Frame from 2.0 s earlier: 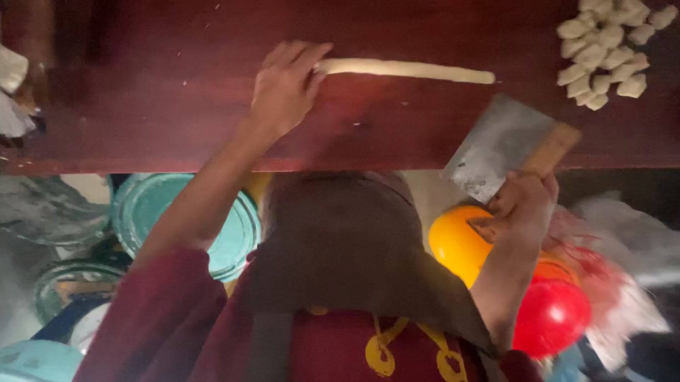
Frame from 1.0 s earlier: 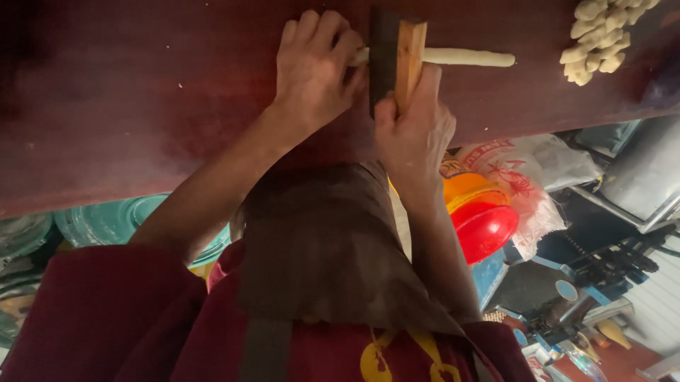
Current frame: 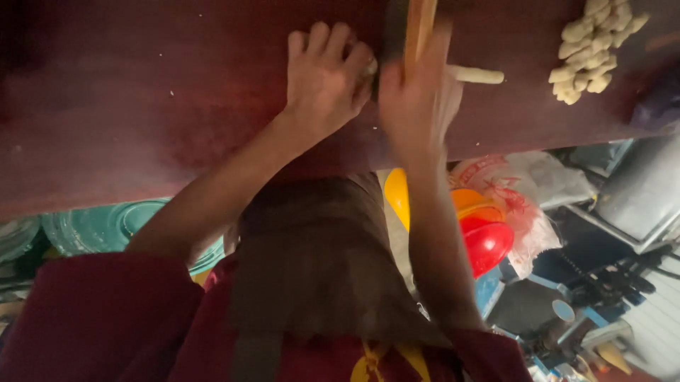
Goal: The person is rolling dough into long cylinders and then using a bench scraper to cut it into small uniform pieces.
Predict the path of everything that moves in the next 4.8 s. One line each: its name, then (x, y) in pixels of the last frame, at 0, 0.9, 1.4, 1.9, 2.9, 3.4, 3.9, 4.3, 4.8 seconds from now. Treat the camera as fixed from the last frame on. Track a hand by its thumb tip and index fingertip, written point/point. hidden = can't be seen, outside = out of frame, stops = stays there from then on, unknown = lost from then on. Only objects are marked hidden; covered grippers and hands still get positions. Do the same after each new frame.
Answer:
metal bench scraper with wooden handle: (409, 32) (496, 47) (433, 25) (441, 72) (493, 36) (462, 46) (481, 62) (519, 93) (501, 62)
short thin dough rope: (465, 74) (406, 82) (479, 76) (405, 73) (425, 92) (451, 76) (456, 79) (461, 81) (471, 89)
left hand: (358, 79)/(367, 62) (359, 95)/(373, 70) (381, 79)/(386, 69) (393, 85)/(395, 61) (387, 111)/(394, 82) (415, 85)/(421, 65) (435, 92)/(440, 79) (434, 98)/(449, 69) (451, 91)/(456, 76)
right hand: (399, 79)/(435, 48) (470, 64)/(525, 34) (423, 74)/(451, 57) (434, 96)/(464, 80) (489, 88)/(540, 60) (498, 77)/(526, 67) (478, 83)/(511, 65) (521, 117)/(549, 99) (492, 96)/(524, 83)

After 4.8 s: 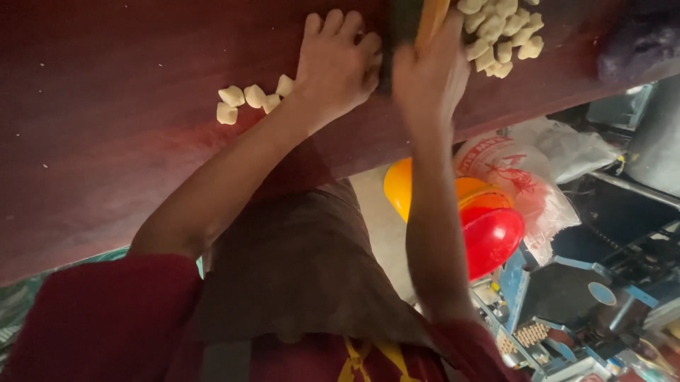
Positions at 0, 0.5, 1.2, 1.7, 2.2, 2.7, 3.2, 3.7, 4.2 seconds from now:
metal bench scraper with wooden handle: (418, 27) (448, 64) (471, 90) (391, 123) (420, 116) stops
short thin dough rope: (390, 58) (404, 64) hidden hidden hidden hidden hidden hidden hidden
handful of cut dough pieces: (255, 99) (255, 99) (255, 99) (255, 99) (339, 59) (293, 79) (548, 13) (527, 2) (527, 2)
tiny dough end scrap: hidden hidden (410, 68) (410, 68) (410, 68) (410, 68) (410, 68) (410, 68) outside
left hand: (374, 65)/(372, 48) (390, 66)/(396, 52) (292, 47)/(290, 31) (231, 117)/(218, 87) (318, 88)/(301, 38) (342, 73)/(343, 70) (654, 15)/outside (394, 65)/(408, 46) outside
right hand: (410, 61)/(437, 41) (448, 84)/(476, 63) (482, 114)/(495, 85) (398, 95)/(411, 68) (354, 78)/(354, 36) (372, 83)/(367, 69) (652, 54)/(650, 33) (565, 93)/(569, 89) (419, 105)/(433, 99)

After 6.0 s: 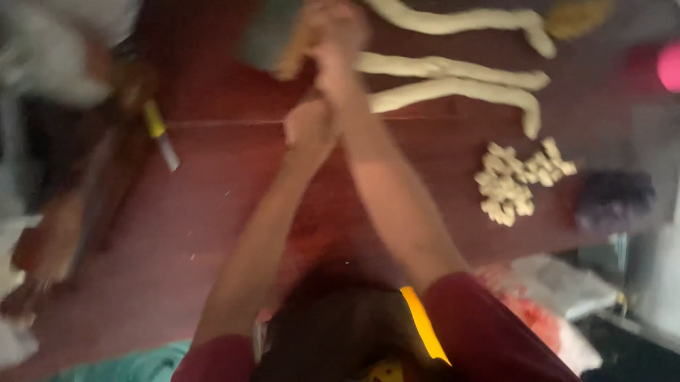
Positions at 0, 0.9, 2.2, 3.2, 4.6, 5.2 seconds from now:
metal bench scraper with wooden handle: (278, 37) outside hidden hidden hidden hidden
long dough rope: (446, 87) (458, 66) (408, 170) (411, 214) (411, 217) (378, 225)
left hand: (335, 111)/(329, 107) (368, 109)/(358, 69) (371, 161)/(355, 131) (374, 255)/(361, 221) (377, 241)/(376, 223) (423, 241)/(428, 215)
right hand: outside (507, 99)/(534, 84) (418, 158)/(433, 130) (390, 242)/(403, 210) (474, 224)/(489, 203) (431, 236)/(441, 209)

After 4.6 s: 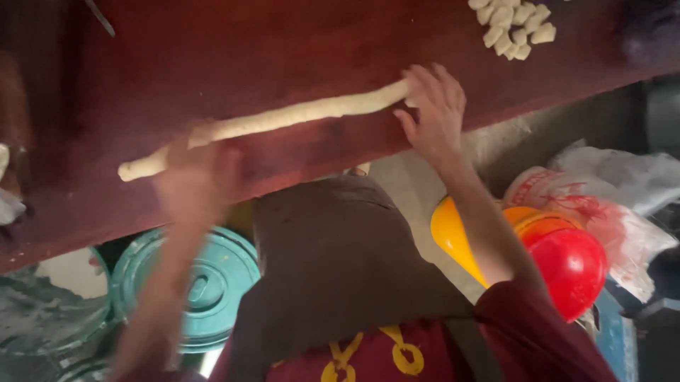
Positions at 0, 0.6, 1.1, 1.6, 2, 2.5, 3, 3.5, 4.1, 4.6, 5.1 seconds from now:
long dough rope: (282, 117) (258, 137) (285, 117) (284, 55) (302, 134) (362, 122) (360, 114) (349, 105) (334, 115) (340, 88) (363, 107)
left hand: (237, 154)/(225, 132) (333, 148)/(329, 113) (343, 156)/(331, 116) (273, 65)/(248, 57) (229, 167)/(198, 136) (268, 163)/(249, 148) (277, 161)/(249, 127) (268, 178)/(241, 142) (257, 180)/(233, 147) (301, 107)/(278, 59) (281, 138)/(269, 127)
right hand: (396, 115)/(404, 79) (340, 140)/(346, 102) (364, 146)/(375, 109) unknown

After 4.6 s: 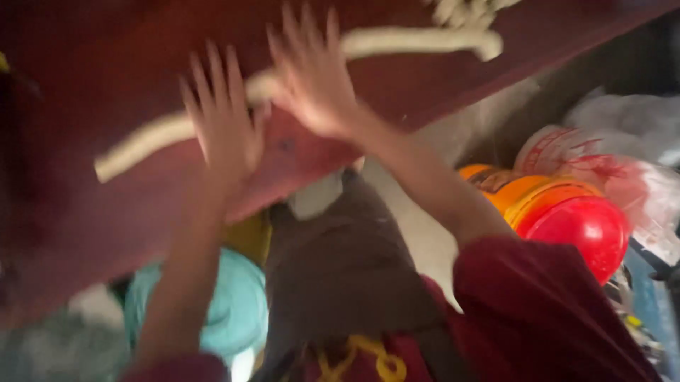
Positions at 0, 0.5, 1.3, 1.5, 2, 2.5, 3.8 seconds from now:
long dough rope: (297, 69) (328, 85) (300, 95) (284, 130) (250, 79) (224, 105) (255, 129)
left hand: (260, 97)/(226, 52) (250, 132)/(236, 124) (393, 87)/(382, 40) (344, 167)/(330, 130) (223, 104)/(179, 73) (185, 111)/(140, 82) (171, 182)/(120, 161)
right hand: (270, 76)/(273, 33) (433, 51)/(436, 41) (409, 96)/(418, 48) (401, 144)/(406, 101) (289, 54)/(302, 5) (235, 102)/(230, 58) (165, 182)/(138, 143)

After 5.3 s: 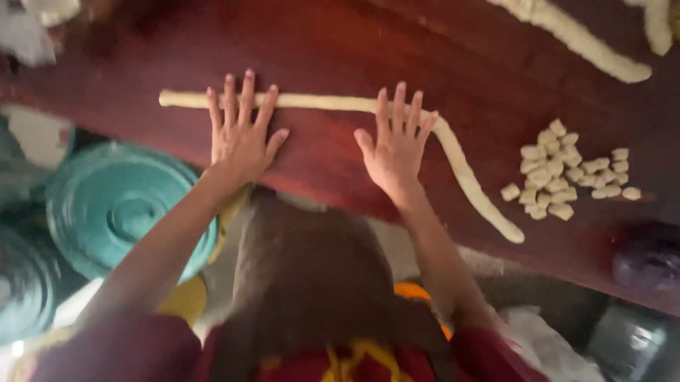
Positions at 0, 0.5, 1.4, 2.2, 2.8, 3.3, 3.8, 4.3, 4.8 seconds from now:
metal bench scraper with wooden handle: hidden hidden outside outside (313, 37) outside (298, 38) (307, 28) outside
long dough rope: (367, 105) (335, 53) (367, 114) (391, 68) (402, 27) (392, 12) (379, 17) (383, 18) (402, 16)
left hand: (287, 118)/(273, 72) (255, 60)/(228, 17) (300, 126)/(278, 76) (312, 60)/(283, 19) (285, 55)/(278, 36) (280, 51)/(276, 36) (281, 59)/(274, 38) (287, 59)/(280, 32) (284, 61)/(280, 39)
right hand: (355, 125)/(385, 86) (335, 48)/(354, 7) outside outside (326, 60)/(338, 36) (310, 37)/(320, 8) (307, 65)/(321, 37) (318, 50)/(331, 24) (312, 24)/outside

